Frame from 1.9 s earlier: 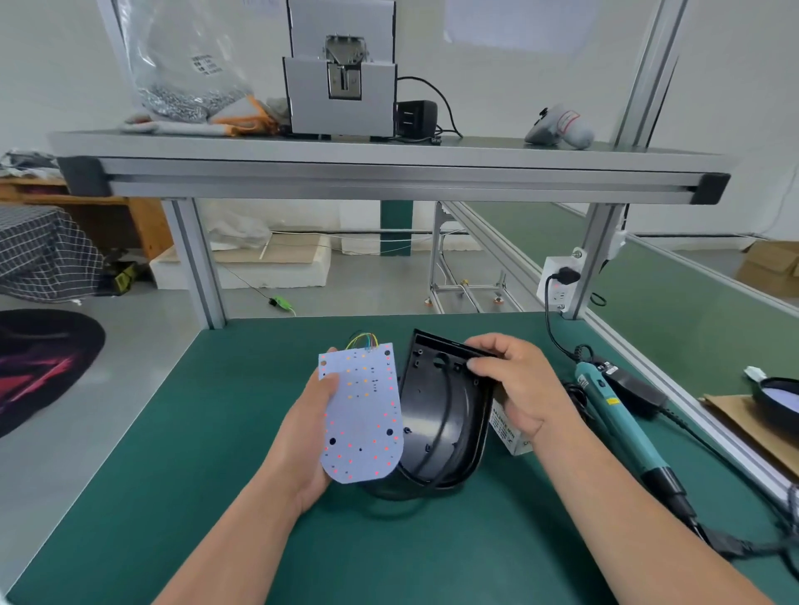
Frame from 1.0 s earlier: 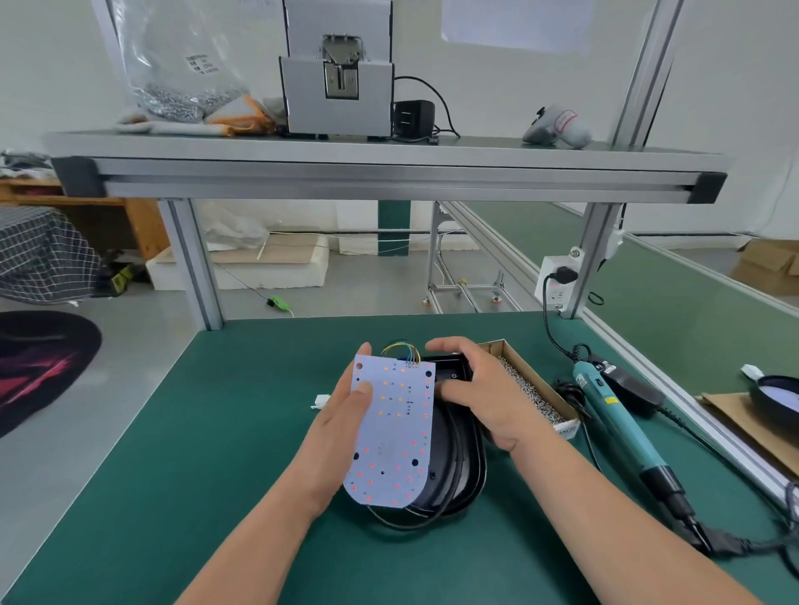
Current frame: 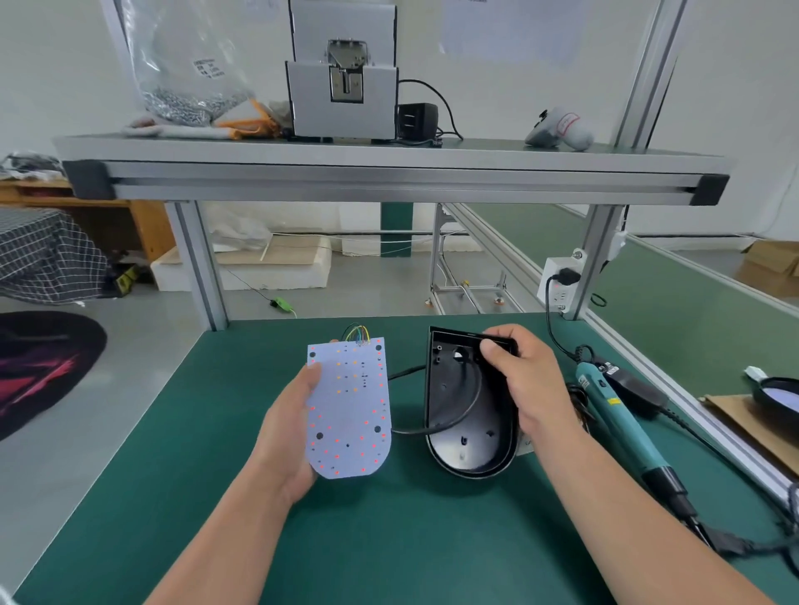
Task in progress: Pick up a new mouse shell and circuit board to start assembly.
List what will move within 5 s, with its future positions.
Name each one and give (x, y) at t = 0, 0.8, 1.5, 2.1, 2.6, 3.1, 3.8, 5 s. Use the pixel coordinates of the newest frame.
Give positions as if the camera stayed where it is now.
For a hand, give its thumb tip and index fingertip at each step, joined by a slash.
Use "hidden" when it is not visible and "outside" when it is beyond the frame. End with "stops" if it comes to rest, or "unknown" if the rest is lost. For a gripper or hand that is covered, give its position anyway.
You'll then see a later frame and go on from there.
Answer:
white LED circuit board: (348, 407) (402, 425) (406, 434) (419, 441) (425, 439) (432, 441) (427, 443) (425, 438)
black plastic shell: (472, 402) (455, 397) (432, 374) (445, 393) (409, 388) (394, 389) (395, 370) (398, 370)
left hand: (314, 369)/(339, 363) (373, 386)/(397, 377) (384, 396)/(404, 393) (398, 403)/(413, 404) (395, 397)/(409, 399) (373, 411)/(384, 358) (371, 405)/(384, 347) (370, 397)/(385, 343)
right hand: (482, 345)/(483, 338) (466, 353)/(463, 338) (442, 411)/(437, 415) (474, 316)/(432, 343) (416, 341)/(432, 356) (420, 353)/(425, 356) (404, 347)/(431, 347) (424, 343)/(415, 339)

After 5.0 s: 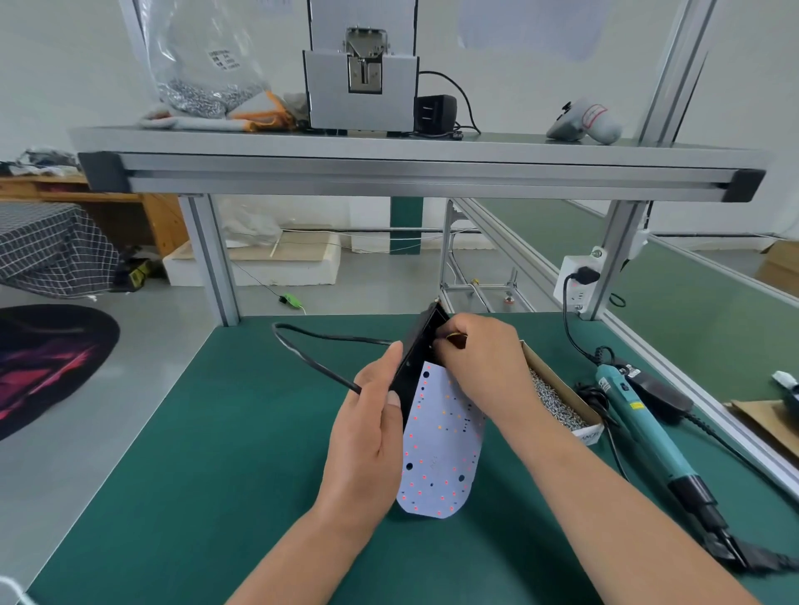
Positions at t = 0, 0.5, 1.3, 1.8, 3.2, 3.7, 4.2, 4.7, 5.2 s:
white LED circuit board: (441, 440) (437, 441) (438, 441) (438, 442) (437, 428) (429, 406) (474, 403) (471, 417) (477, 459)
black plastic shell: (415, 371) (410, 365) (416, 370) (418, 372) (416, 401) (422, 391) (457, 394) (454, 407) (460, 450)
left hand: (386, 398)/(402, 342) (380, 394)/(392, 341) (387, 403)/(396, 352) (396, 404)/(406, 356) (414, 415)/(403, 379) (371, 395)/(392, 381) (361, 430)/(372, 367) (335, 430)/(343, 414) (353, 437)/(371, 430)
right hand: (440, 342)/(430, 338) (436, 339)/(440, 332) (440, 342)/(433, 343) (429, 342)/(433, 355) (451, 355)/(455, 341) (437, 374)/(446, 358) (471, 360)/(467, 355) (462, 368)/(459, 363) (460, 407)/(453, 399)

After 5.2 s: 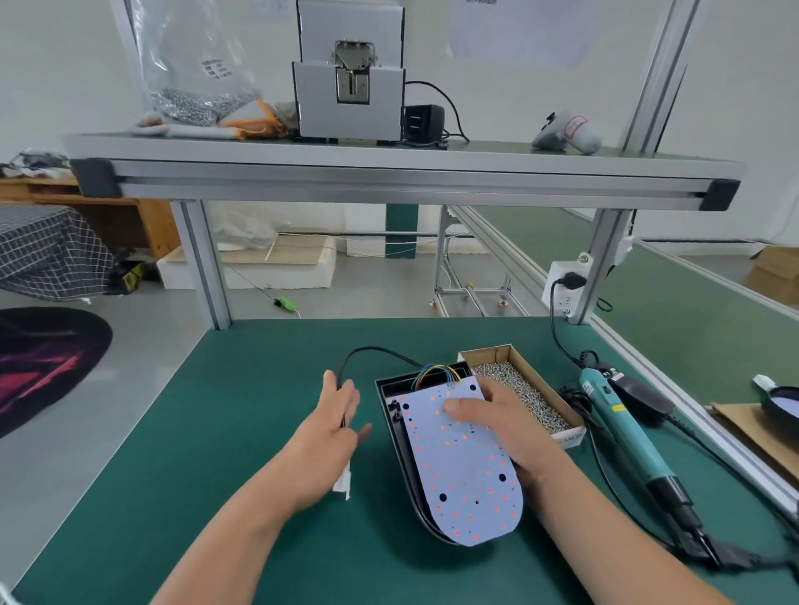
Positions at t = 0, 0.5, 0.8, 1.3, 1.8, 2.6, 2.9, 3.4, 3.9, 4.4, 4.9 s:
white LED circuit board: (461, 460) (460, 465) (459, 466) (462, 456) (458, 444) (438, 429) (443, 433) (474, 440) (454, 433) (442, 434) (437, 444)
black plastic shell: (444, 452) (444, 456) (446, 459) (450, 450) (449, 431) (428, 417) (431, 421) (439, 426) (444, 424) (444, 435) (440, 444)
left hand: (340, 439)/(358, 432) (366, 427)/(384, 416) (382, 465)/(422, 407) (387, 437)/(414, 404) (394, 406)/(417, 434) (419, 424)/(407, 401) (426, 429)/(410, 401) (443, 428)/(416, 381) (437, 429)/(422, 394) (426, 437)/(418, 404) (420, 432)/(419, 408)
right hand: (445, 409)/(438, 402) (441, 415)/(436, 406) (441, 415)/(431, 404) (452, 395)/(443, 389) (454, 375)/(450, 379) (452, 384)/(463, 346) (453, 388)/(461, 364) (473, 366)/(478, 367) (474, 359)/(474, 359) (452, 371)/(469, 350) (444, 381)/(452, 369)

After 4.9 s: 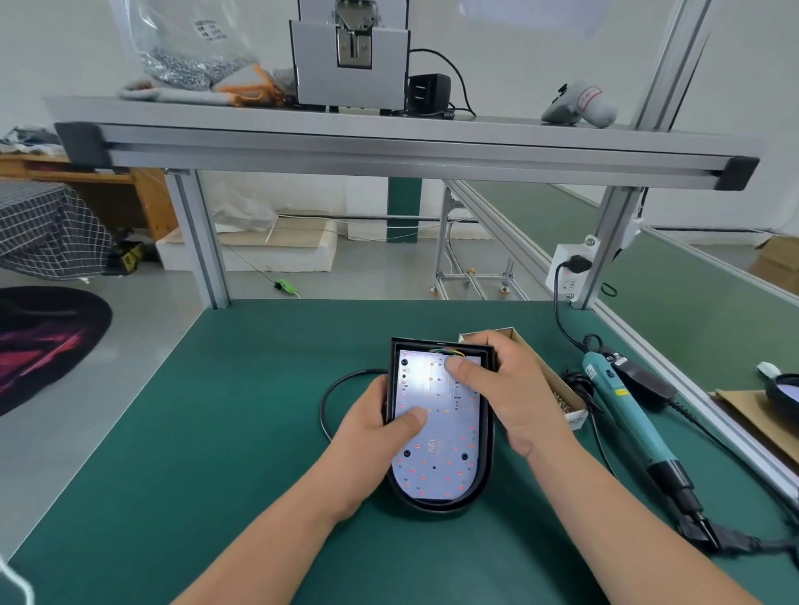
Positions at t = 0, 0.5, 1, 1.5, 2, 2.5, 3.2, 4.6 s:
white LED circuit board: (437, 424) (436, 423) (443, 428) (436, 430) (433, 428) (439, 432) (442, 454) (433, 453)
black plastic shell: (439, 424) (438, 425) (444, 429) (437, 430) (433, 429) (441, 431) (445, 452) (434, 450)
left hand: (420, 411)/(418, 388) (421, 412)/(420, 387) (424, 404)/(425, 386) (418, 409)/(420, 388) (414, 406)/(420, 388) (420, 390)/(426, 396) (367, 375)/(357, 412) (406, 436)/(407, 387)
right hand: (445, 360)/(453, 349) (452, 346)/(451, 345) (453, 357)/(462, 355) (449, 369)/(454, 343) (447, 370)/(452, 341) (452, 380)/(448, 358) (453, 406)/(447, 365) (446, 385)/(445, 358)

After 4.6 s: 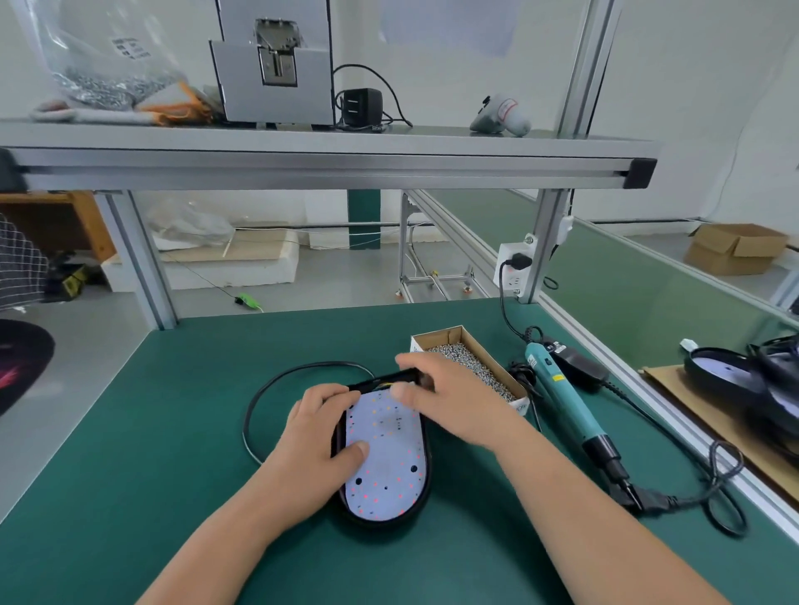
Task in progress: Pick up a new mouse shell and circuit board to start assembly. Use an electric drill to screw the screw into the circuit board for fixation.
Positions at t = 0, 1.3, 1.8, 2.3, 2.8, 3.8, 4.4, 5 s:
black plastic shell: (383, 450) (372, 448) stops
teal electric screwdriver: (574, 410) (583, 368) (602, 359) (612, 357) (611, 357) (581, 362) (499, 319) (496, 348)
small silver screw: hidden hidden hidden hidden hidden (402, 369) (356, 422) (385, 433)
left hand: (359, 440)/(359, 392) (359, 395)/(360, 375) (480, 387)/(479, 400) (481, 390)/(486, 399) (481, 380)/(486, 389) (408, 369)/(416, 365) (360, 423)/(368, 420) (380, 446)/(392, 435)
right hand: (394, 387)/(395, 361) (576, 361)/(561, 363) (596, 344)/(571, 340) (606, 343)/(582, 339) (603, 345)/(585, 339) (565, 350)/(550, 333) (483, 283)/(474, 283) (477, 314)/(475, 321)

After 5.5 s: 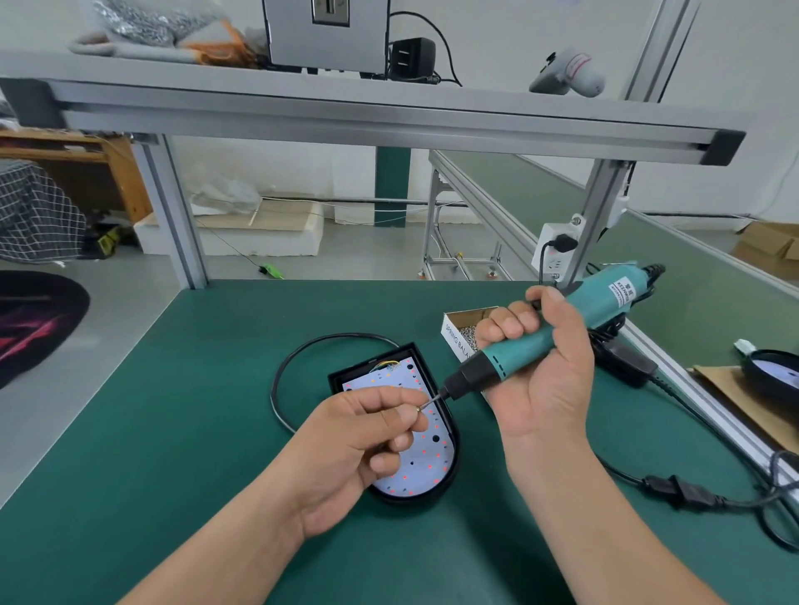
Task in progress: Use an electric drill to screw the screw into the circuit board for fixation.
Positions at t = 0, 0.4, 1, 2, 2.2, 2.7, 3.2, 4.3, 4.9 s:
teal electric screwdriver: (552, 331) (546, 330) (541, 328) (526, 342) (525, 342) (517, 342) (520, 341) (452, 353) (444, 358)
small silver screw: (418, 409) (420, 412) (419, 414) (412, 417) (413, 418) (417, 427) (419, 425) (376, 472) (376, 481)
left hand: (416, 422)/(426, 411) (422, 429)/(423, 417) (408, 421)/(420, 406) (401, 413)/(417, 404) (386, 405)/(408, 396) (381, 415)/(390, 418) (384, 455)/(386, 460) (364, 431)/(373, 446) (365, 433)/(378, 442)
right hand: (530, 291)/(531, 300) (522, 294)/(522, 302) (517, 292)/(517, 304) (513, 298)/(506, 312) (513, 300)/(506, 313) (497, 303)/(497, 320) (499, 304)/(501, 320) (428, 337)/(428, 334) (418, 346)/(418, 341)

